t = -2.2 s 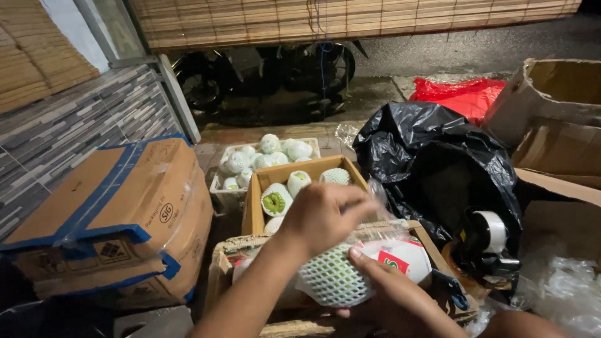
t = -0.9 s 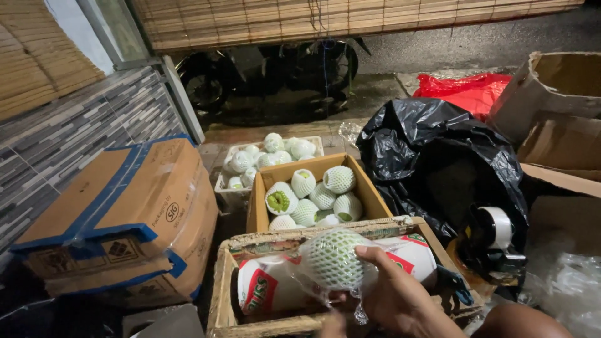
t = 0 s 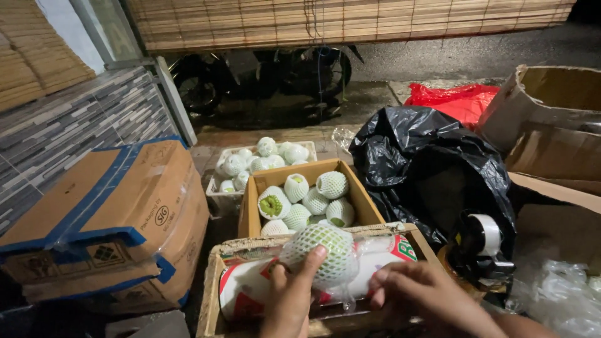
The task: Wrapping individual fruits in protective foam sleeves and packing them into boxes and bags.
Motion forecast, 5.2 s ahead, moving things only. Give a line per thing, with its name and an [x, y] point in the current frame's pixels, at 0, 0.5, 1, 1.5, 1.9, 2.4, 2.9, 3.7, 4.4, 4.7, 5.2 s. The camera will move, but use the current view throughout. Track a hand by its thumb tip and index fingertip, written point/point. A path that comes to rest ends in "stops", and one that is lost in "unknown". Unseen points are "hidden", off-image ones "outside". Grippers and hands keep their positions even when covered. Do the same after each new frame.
green guava in white foam net: [321, 255] [329, 258] [337, 255] [328, 252] [320, 247] [318, 237] [312, 216] [309, 206] [303, 202] [307, 202] [297, 202]
roll of plastic wrap with red logos: [324, 286] [324, 286] [301, 272] [320, 284] stops
blue box cutter: [448, 289] [448, 289] [448, 289] [448, 289] [448, 289] [441, 283] [435, 278] [468, 274] [282, 252] [285, 246] [411, 231]
left hand: [320, 249]/[305, 253] [352, 278]/[300, 247] [318, 307]/[297, 289] [306, 253]/[310, 256] [323, 243]/[313, 240] [323, 234]/[319, 234] [315, 211]/[289, 222] [302, 190]/[299, 199] [300, 176]/[297, 199] [301, 178]/[299, 200] [290, 181]/[289, 199]
right hand: [374, 277]/[365, 291] [353, 241]/[312, 265] [355, 251]/[321, 262] [331, 264]/[325, 244] [323, 272]/[323, 254] [403, 272]/[398, 257] [424, 290]/[440, 277] [513, 310]/[476, 289] [310, 266]/[299, 257] [314, 257]/[307, 248] [436, 257]/[419, 239]

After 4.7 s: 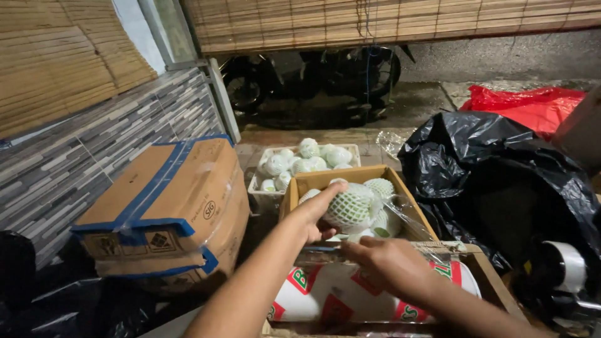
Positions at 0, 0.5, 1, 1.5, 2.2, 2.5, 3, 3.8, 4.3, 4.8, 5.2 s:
green guava in white foam net: [351, 207] [341, 207] [329, 136] [380, 209] [375, 240] [387, 238] [463, 271] [423, 329] [426, 337] outside [420, 334]
blue box cutter: [329, 250] [466, 248] [539, 271] [533, 281] [479, 272] hidden hidden [531, 330] stops
left hand: [347, 183]/[343, 204] [336, 184]/[333, 202] [317, 116]/[323, 140] [368, 188]/[373, 188] [374, 235]/[363, 225] [396, 253]/[361, 244] [384, 247]/[391, 249] [410, 291]/[422, 286] [388, 296]/[395, 291] [359, 232]/[362, 237] [428, 298]/[388, 287]
right hand: [356, 264]/[349, 254] [494, 281]/[474, 258] [561, 294]/[586, 296] [553, 294]/[562, 305] [473, 278]/[476, 283] [461, 291]/[448, 299] [498, 287]/[456, 247] [427, 329]/[413, 270] outside/[413, 297] outside/[415, 302] outside/[429, 296]

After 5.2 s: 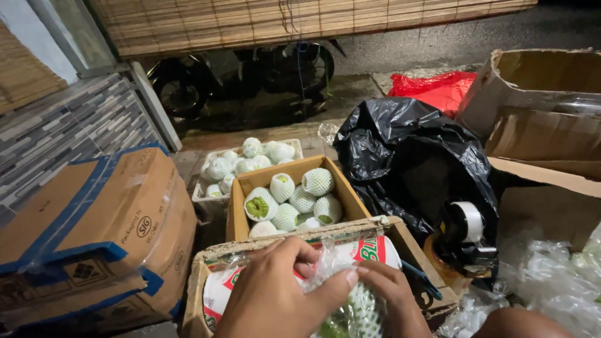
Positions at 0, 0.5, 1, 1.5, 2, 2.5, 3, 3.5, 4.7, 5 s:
green guava in white foam net: [349, 308] [347, 312] [354, 302] [361, 277] [365, 261] [373, 286] [376, 289] [373, 286] [378, 293] [385, 298]
left hand: [348, 273]/[317, 271] [345, 277]/[351, 277] outside/[345, 312] [349, 308]/[338, 285] [341, 251]/[338, 265] [367, 313]/[370, 278] [360, 291]/[357, 294] [349, 253]/[359, 250] [347, 266]/[353, 259] [350, 276]/[358, 266]
right hand: outside/[359, 270] [346, 327]/[350, 279] [355, 337]/[360, 261] [341, 308]/[371, 242] [353, 307]/[382, 229] [358, 320]/[377, 245] [365, 308]/[370, 249] [363, 313]/[369, 251] [441, 256]/[385, 237] [392, 313]/[363, 264]

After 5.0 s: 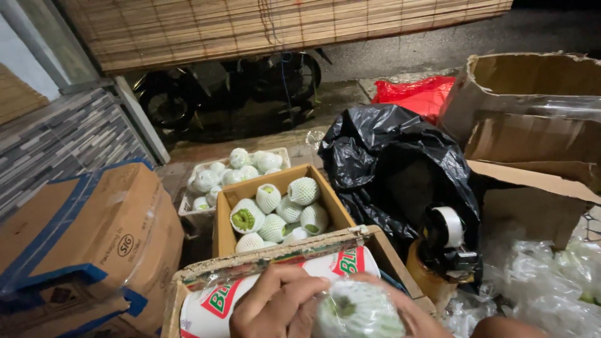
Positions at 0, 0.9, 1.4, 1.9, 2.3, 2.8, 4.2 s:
green guava in white foam net: [358, 313] [345, 305] [367, 333] [357, 326] [356, 336] [354, 324] [501, 204]
left hand: [318, 293]/[330, 280] [312, 280]/[321, 274] [346, 316]/[352, 309] [346, 315]/[353, 298] [343, 308]/[352, 312] [322, 294]/[336, 306] [500, 228]/[479, 209]
right hand: [366, 327]/[340, 276] [361, 325]/[363, 270] [367, 301]/[351, 285] [387, 293]/[370, 282] [403, 310]/[350, 313] [349, 333]/[332, 294] [506, 265]/[540, 175]

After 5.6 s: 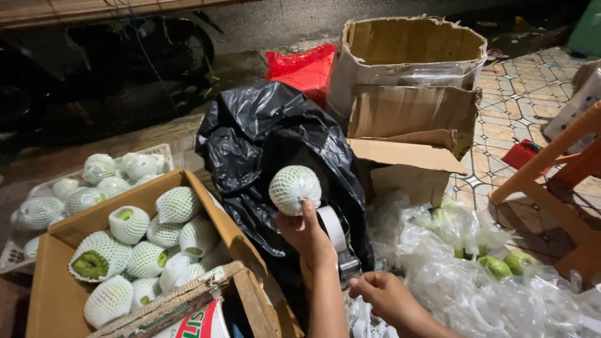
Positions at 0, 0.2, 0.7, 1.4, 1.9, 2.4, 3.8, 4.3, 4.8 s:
green guava in white foam net: [295, 190] [294, 190] [301, 191] [339, 222] [338, 227] [340, 227] [390, 310] [379, 318] [375, 311]
left hand: [307, 204]/[289, 202] [305, 203]/[289, 204] [314, 209]/[293, 205] [341, 235]/[306, 214] [340, 252]/[310, 220] [335, 251]/[311, 225] [377, 337]/[352, 282] outside/[344, 285] outside/[337, 278]
right hand: [353, 279]/[352, 296] [349, 275]/[349, 291] [358, 281]/[369, 293] [370, 256]/[355, 201] [359, 253]/[347, 205] [351, 248]/[354, 203] unknown

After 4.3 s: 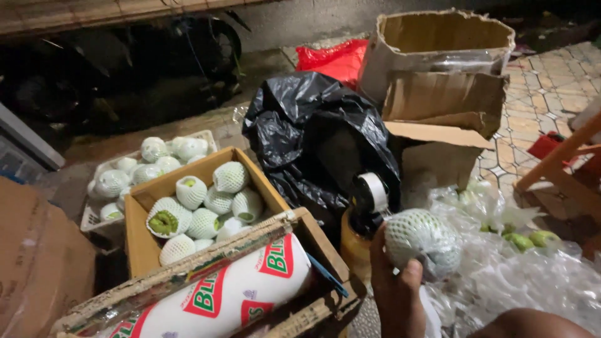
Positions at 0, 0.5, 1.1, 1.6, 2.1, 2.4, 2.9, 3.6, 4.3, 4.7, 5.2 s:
green guava in white foam net: [422, 244] [420, 235] [453, 229] [461, 234] [479, 231] [469, 236] [472, 219] [469, 223] [452, 221] [452, 215] [438, 239]
left hand: [415, 266]/[390, 225] [425, 260]/[385, 217] [453, 270]/[440, 229] [413, 214]/[412, 219] [425, 217]/[426, 220] [442, 243]/[432, 212] [421, 218]/[423, 208] [443, 208]/[448, 211] [416, 195]/[421, 197] [395, 197]/[399, 194] [387, 220]/[379, 212]

